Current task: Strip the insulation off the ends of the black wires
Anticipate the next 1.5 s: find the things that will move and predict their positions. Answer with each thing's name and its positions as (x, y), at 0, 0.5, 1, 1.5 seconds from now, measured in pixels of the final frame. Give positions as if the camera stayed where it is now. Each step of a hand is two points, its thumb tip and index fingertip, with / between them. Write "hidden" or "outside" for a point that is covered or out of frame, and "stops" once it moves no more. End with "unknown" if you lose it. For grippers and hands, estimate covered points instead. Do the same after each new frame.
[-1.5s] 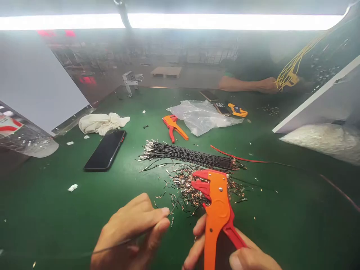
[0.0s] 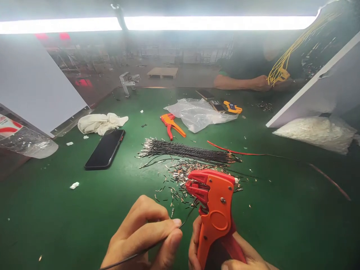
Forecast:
single black wire: (147, 250) (158, 256) (188, 239) (194, 246)
left hand: (171, 231)/(180, 232) (169, 234)/(179, 239) (179, 240)/(183, 248) (173, 241)/(178, 267)
right hand: outside/(200, 251) outside/(193, 246) unknown

